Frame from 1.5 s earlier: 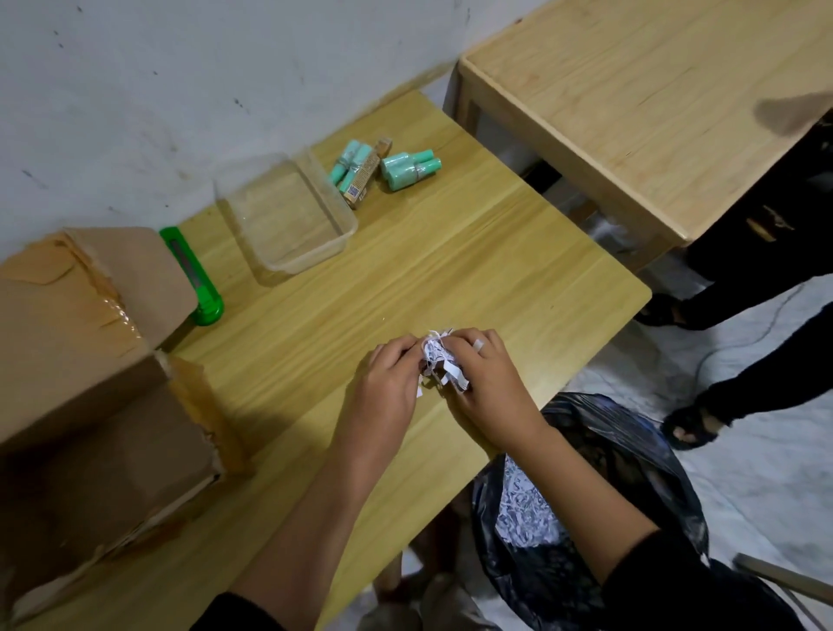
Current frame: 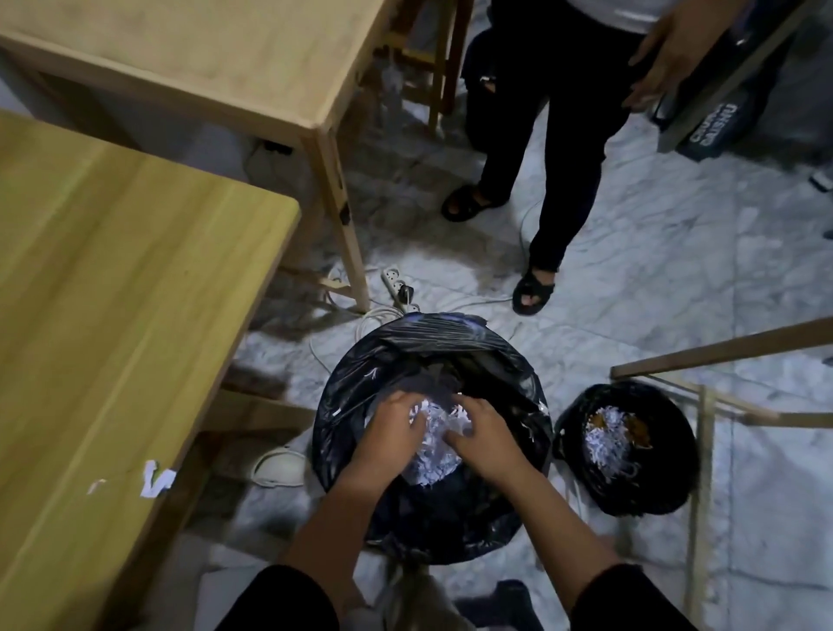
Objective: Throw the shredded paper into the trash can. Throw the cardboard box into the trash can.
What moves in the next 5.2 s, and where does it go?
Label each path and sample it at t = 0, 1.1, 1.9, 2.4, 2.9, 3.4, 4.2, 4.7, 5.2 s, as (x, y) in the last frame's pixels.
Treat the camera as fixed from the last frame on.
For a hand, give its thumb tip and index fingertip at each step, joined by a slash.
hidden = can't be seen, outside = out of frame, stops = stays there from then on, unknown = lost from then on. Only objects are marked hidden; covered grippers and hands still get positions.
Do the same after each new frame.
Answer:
wad of white shredded paper: (439, 423) (399, 473) (399, 473) (399, 473) (399, 473) (399, 473) (399, 473) (399, 473) hidden
small white paper scraps: (156, 480) (217, 457) (166, 470) (404, 404) hidden hidden hidden hidden hidden
brown cardboard box: outside outside outside outside outside outside outside (379, 268) (443, 439)
left hand: (422, 407)/(425, 391) outside outside outside outside unknown
right hand: (443, 432)/(448, 392) (145, 507)/(134, 469) (92, 516)/(95, 513) (382, 420)/(383, 424) (263, 406)/(271, 370) outside outside (488, 345)/(478, 264) (506, 462)/(492, 456)

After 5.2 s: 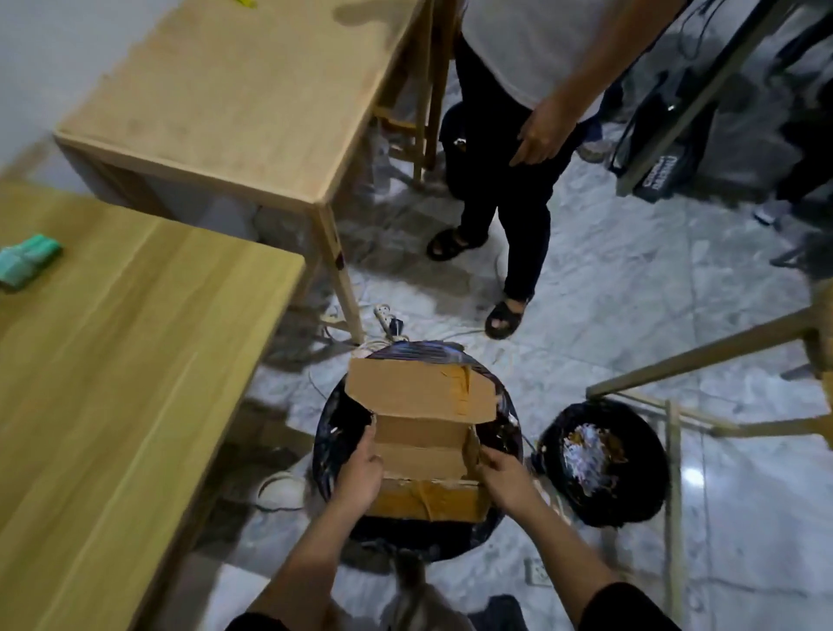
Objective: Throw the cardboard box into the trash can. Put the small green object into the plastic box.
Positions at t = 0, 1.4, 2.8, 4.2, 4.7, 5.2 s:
brown cardboard box: (423, 442) (273, 519) hidden hidden hidden hidden
bunch of small mint-green items: (25, 261) (25, 261) outside outside outside outside
left hand: (378, 460)/(370, 420) (34, 339)/(42, 320) outside outside outside outside
right hand: (471, 454)/(461, 452) (171, 323)/(198, 290) outside outside outside outside

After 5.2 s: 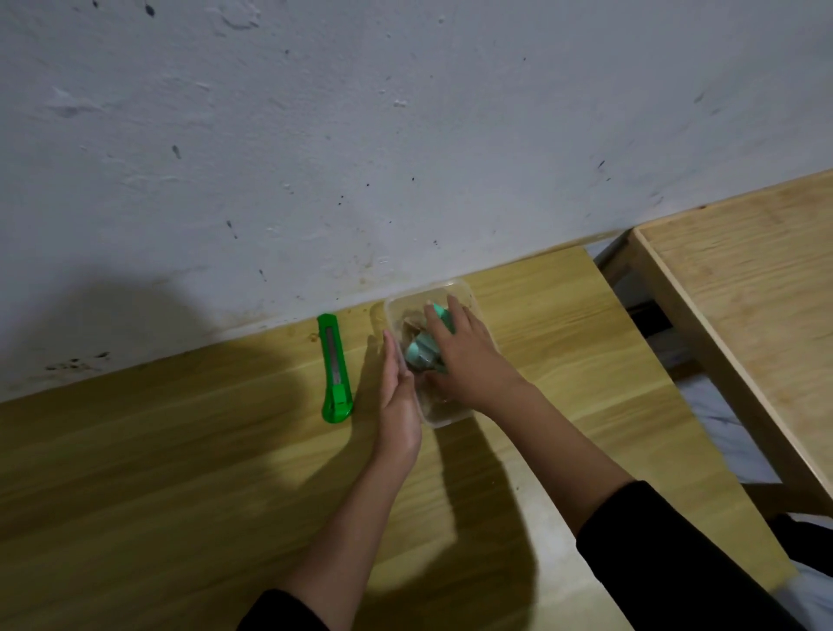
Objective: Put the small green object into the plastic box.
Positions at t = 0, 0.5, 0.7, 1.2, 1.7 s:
clear plastic box: (440, 351) (440, 351) (440, 351) (432, 346) (432, 334)
left hand: (413, 371)/(389, 331) (412, 368)/(386, 333) (413, 366)/(388, 330) (410, 364)/(383, 330) (408, 349)/(389, 311)
right hand: (423, 370)/(431, 298) (426, 366)/(441, 305) (431, 372)/(449, 325) (454, 339)/(469, 302) (497, 338)/(492, 316)

